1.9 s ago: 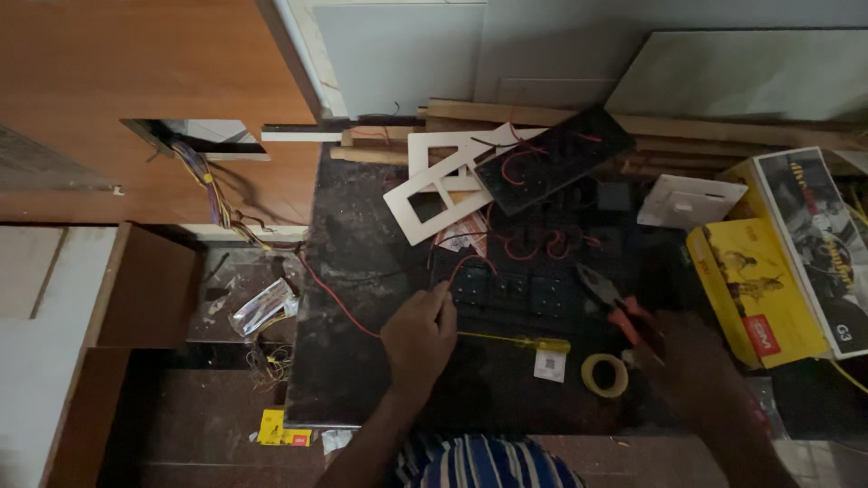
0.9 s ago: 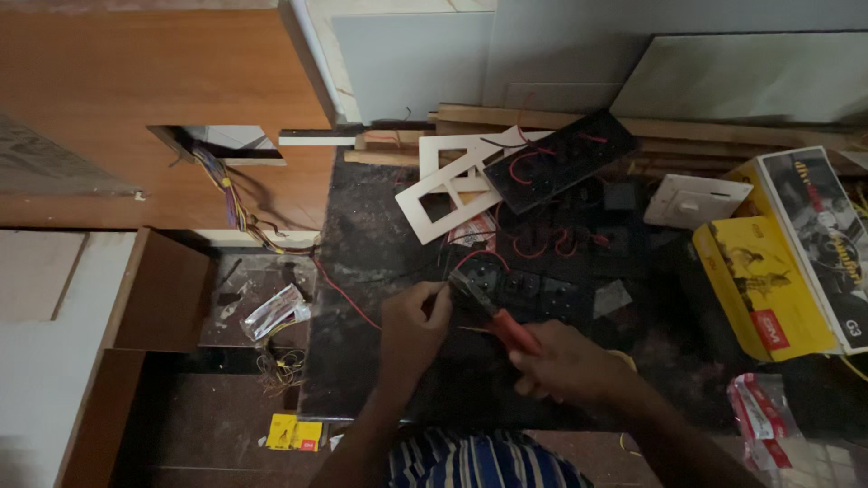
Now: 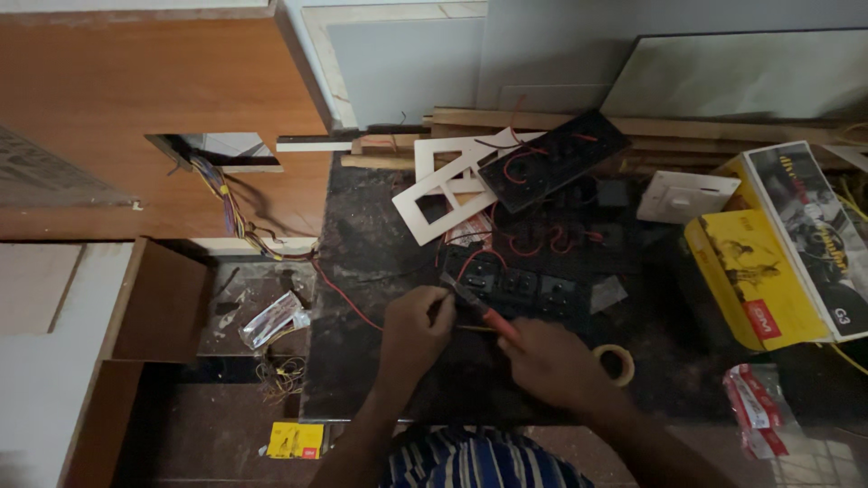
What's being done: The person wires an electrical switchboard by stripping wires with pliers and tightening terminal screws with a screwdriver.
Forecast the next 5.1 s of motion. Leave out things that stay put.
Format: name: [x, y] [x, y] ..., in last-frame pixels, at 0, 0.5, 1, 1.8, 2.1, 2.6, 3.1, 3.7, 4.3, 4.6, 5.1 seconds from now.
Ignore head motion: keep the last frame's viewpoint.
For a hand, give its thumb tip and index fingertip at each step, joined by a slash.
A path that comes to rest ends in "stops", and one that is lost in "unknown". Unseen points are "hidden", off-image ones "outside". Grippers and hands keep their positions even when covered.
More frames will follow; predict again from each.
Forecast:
red-handled pliers: [490, 316] [500, 327] [574, 311] [621, 274] [608, 262] [617, 245] [608, 245] [603, 240] [603, 234] [599, 236] [654, 232]
long red wire: [368, 320] [362, 324] [377, 277] [453, 342] [458, 338] [466, 338] [467, 336] hidden hidden hidden [468, 341]
short red jumper wire: hidden [482, 261] [496, 262] [541, 242] [541, 245] [543, 244] hidden hidden hidden hidden [535, 243]
left hand: [451, 298]/[447, 296] [432, 288]/[431, 284] [479, 261]/[472, 250] [530, 237]/[533, 240] [536, 234]/[538, 238] [539, 232]/[538, 231] [545, 245]/[537, 246] [560, 250]/[515, 249] [556, 241]/[519, 246] [550, 242]/[516, 246] [542, 240]/[520, 238]
right hand: [501, 345]/[512, 348] [499, 352]/[506, 364] [558, 337]/[548, 360] [575, 315]/[575, 329] [566, 308]/[569, 294] [570, 295]/[569, 272] [570, 293]/[583, 299] [568, 288]/[580, 305] [564, 285]/[574, 303] [565, 287]/[574, 304] [604, 279]/[608, 277]

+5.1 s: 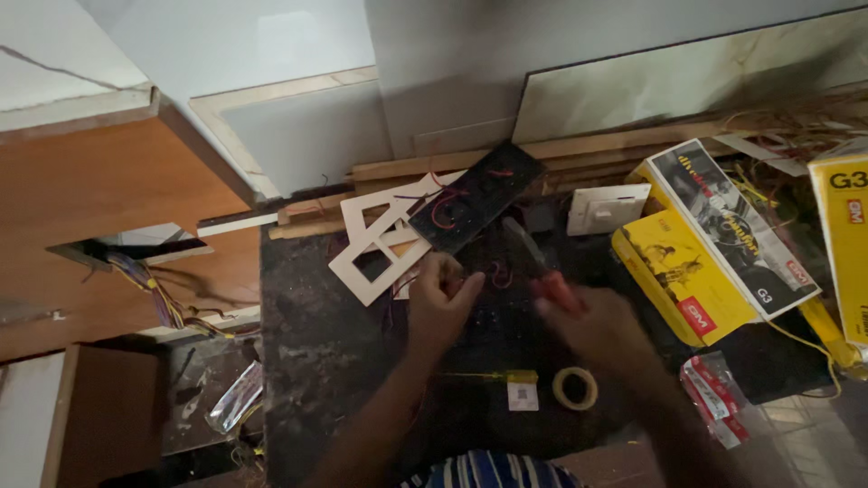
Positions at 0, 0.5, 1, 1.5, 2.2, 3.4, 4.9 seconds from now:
red-handled pliers: [549, 279] [551, 304] [569, 318] stops
yellow screwdriver: [495, 377] [495, 377] [495, 377] [495, 377] [495, 377] [495, 377] [474, 376]
long red wire: [422, 396] [402, 389] [402, 386] [400, 388] [404, 390] [405, 393] [404, 439]
short red jumper wire: [469, 281] [448, 297] [475, 286] [465, 295] [468, 297] [470, 294] [438, 304]
left hand: [475, 277]/[453, 279] [432, 273]/[435, 265] [461, 287]/[466, 287] [457, 290]/[458, 289] [454, 289]/[454, 288] [459, 292]/[459, 292] [424, 355]/[414, 331]
right hand: [538, 305]/[545, 300] [554, 352]/[574, 303] [492, 313]/[491, 286] [476, 295]/[469, 316] [474, 312]/[482, 289] [483, 304]/[477, 296] [494, 384]/[497, 375]

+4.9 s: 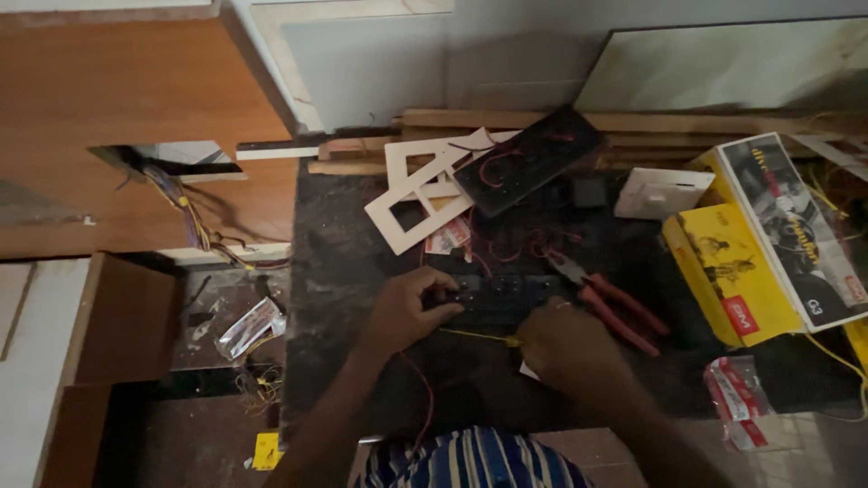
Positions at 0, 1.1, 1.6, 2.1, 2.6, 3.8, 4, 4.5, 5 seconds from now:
yellow screwdriver: [509, 340] [486, 284] [455, 285] [458, 285] [452, 285] [461, 291] [464, 290] [466, 288] [494, 215]
right hand: [525, 352]/[527, 345] [477, 294]/[489, 284] [454, 284]/[482, 280] [476, 295]/[467, 282] [457, 287]/[466, 281] [465, 289]/[477, 277] [471, 290]/[479, 278] [484, 287]/[488, 280] [482, 245]/[481, 229]

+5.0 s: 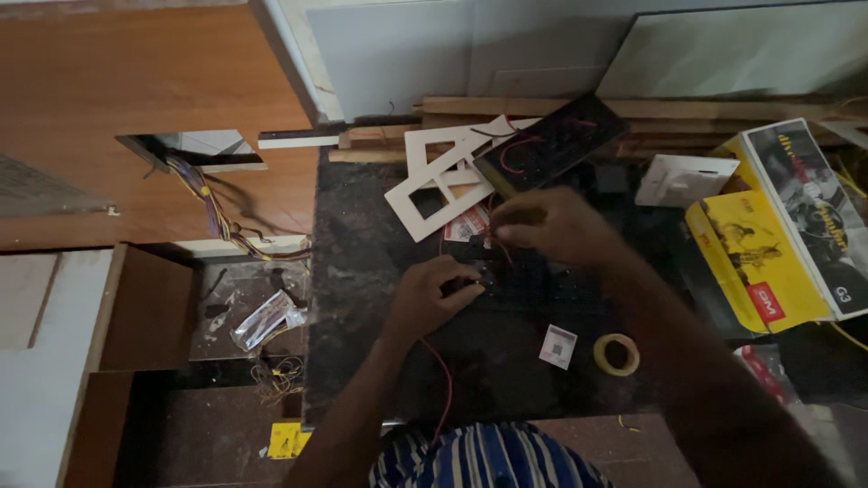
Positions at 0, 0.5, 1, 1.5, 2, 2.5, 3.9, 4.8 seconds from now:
yellow screwdriver: [513, 199] [486, 221] [488, 221] [495, 223] [496, 222] [494, 228] [477, 246] [507, 270]
long red wire: [449, 378] [451, 375] [480, 380] [491, 382] [483, 378] [474, 381] [478, 384] [475, 390]
short red jumper wire: [505, 248] [472, 266] [475, 266] [484, 268] [476, 259] [468, 262] [476, 275] [489, 261]
left hand: [479, 291]/[474, 276] [445, 256]/[452, 262] [456, 278]/[467, 295] [480, 284]/[475, 300] [469, 276]/[467, 283] [470, 306]/[455, 289] [472, 302]/[459, 279] [471, 301]/[466, 278]
right hand: [499, 231]/[498, 215] [483, 257]/[479, 255] [483, 255]/[482, 249] [489, 255]/[486, 250] [490, 255]/[487, 253] [484, 252]/[485, 245] [478, 273]/[484, 265] [524, 285]/[518, 267]

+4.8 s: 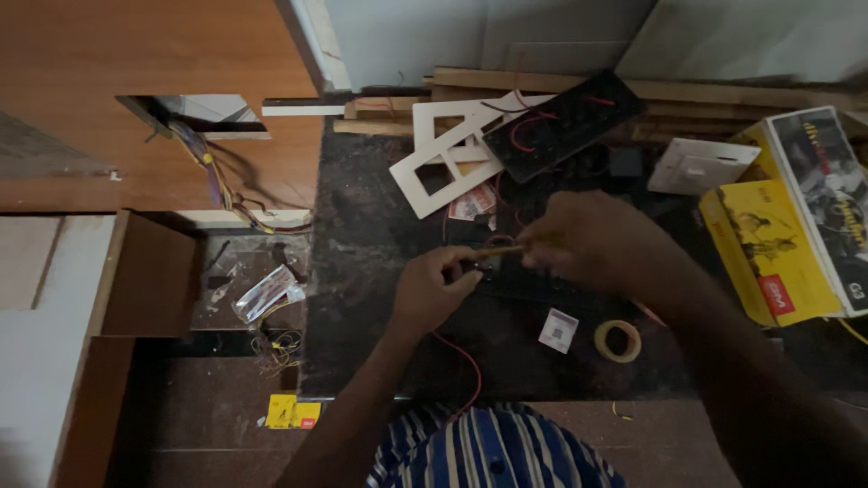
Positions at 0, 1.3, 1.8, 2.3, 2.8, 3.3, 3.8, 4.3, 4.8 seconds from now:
yellow screwdriver: [515, 248] [490, 252] [483, 251] hidden hidden hidden hidden hidden hidden
long red wire: [476, 367] [477, 366] [477, 364] [474, 366] [442, 364] [414, 355] [413, 353] [416, 347] [407, 347]
left hand: [477, 278]/[472, 255] [477, 270]/[473, 250] [476, 271]/[471, 250] [476, 271]/[468, 250] [470, 277]/[466, 250] [462, 272]/[462, 247] [462, 270]/[458, 245] [464, 267]/[460, 245] [476, 267]/[454, 235]
right hand: [533, 264]/[527, 246] [500, 248]/[528, 250] [482, 262]/[500, 230] [482, 251]/[490, 239] [469, 261]/[485, 233] [463, 250]/[473, 231] [458, 244]/[467, 234] [465, 252]/[467, 234] [462, 256]/[459, 250]

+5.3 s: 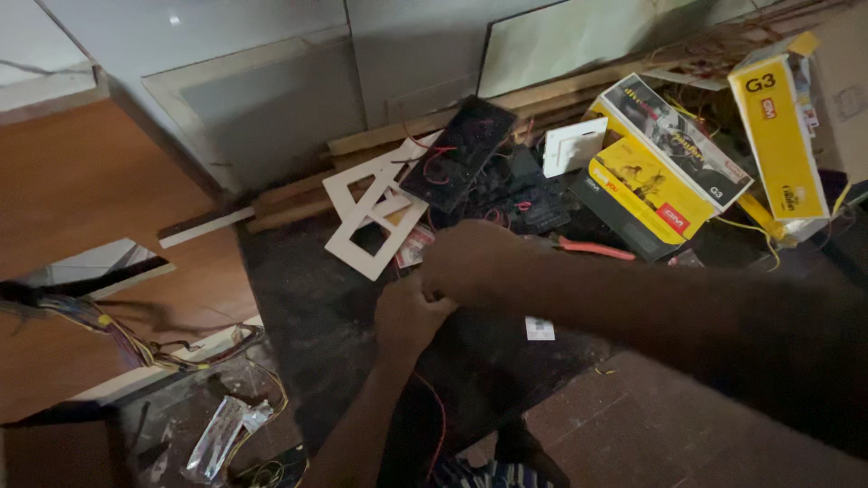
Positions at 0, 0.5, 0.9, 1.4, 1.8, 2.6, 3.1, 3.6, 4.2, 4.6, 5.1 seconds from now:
yellow screwdriver: hidden [448, 277] hidden hidden hidden hidden hidden hidden [493, 300] [488, 309] [530, 318]
long red wire: [439, 403] [434, 405] [432, 404] [443, 404] [442, 404] [440, 406] [442, 408] [445, 404] [444, 400] [457, 382] [488, 366]
left hand: [456, 299]/[432, 285] [459, 299]/[432, 294] [456, 296]/[435, 289] [461, 293]/[435, 289] [453, 293]/[435, 288] [447, 296]/[429, 292] [450, 293]/[434, 293] [453, 294]/[433, 287] [449, 296]/[432, 284] [432, 284]/[443, 285] [484, 266]/[486, 268]
right hand: [461, 294]/[460, 291] [458, 284]/[476, 266] [469, 287]/[476, 285] [471, 278]/[465, 280] [472, 296]/[485, 290] [455, 299]/[452, 295] [434, 296]/[454, 269] [450, 294]/[458, 280] [506, 309]/[508, 304] [494, 328]/[493, 309] [586, 262]/[587, 222]

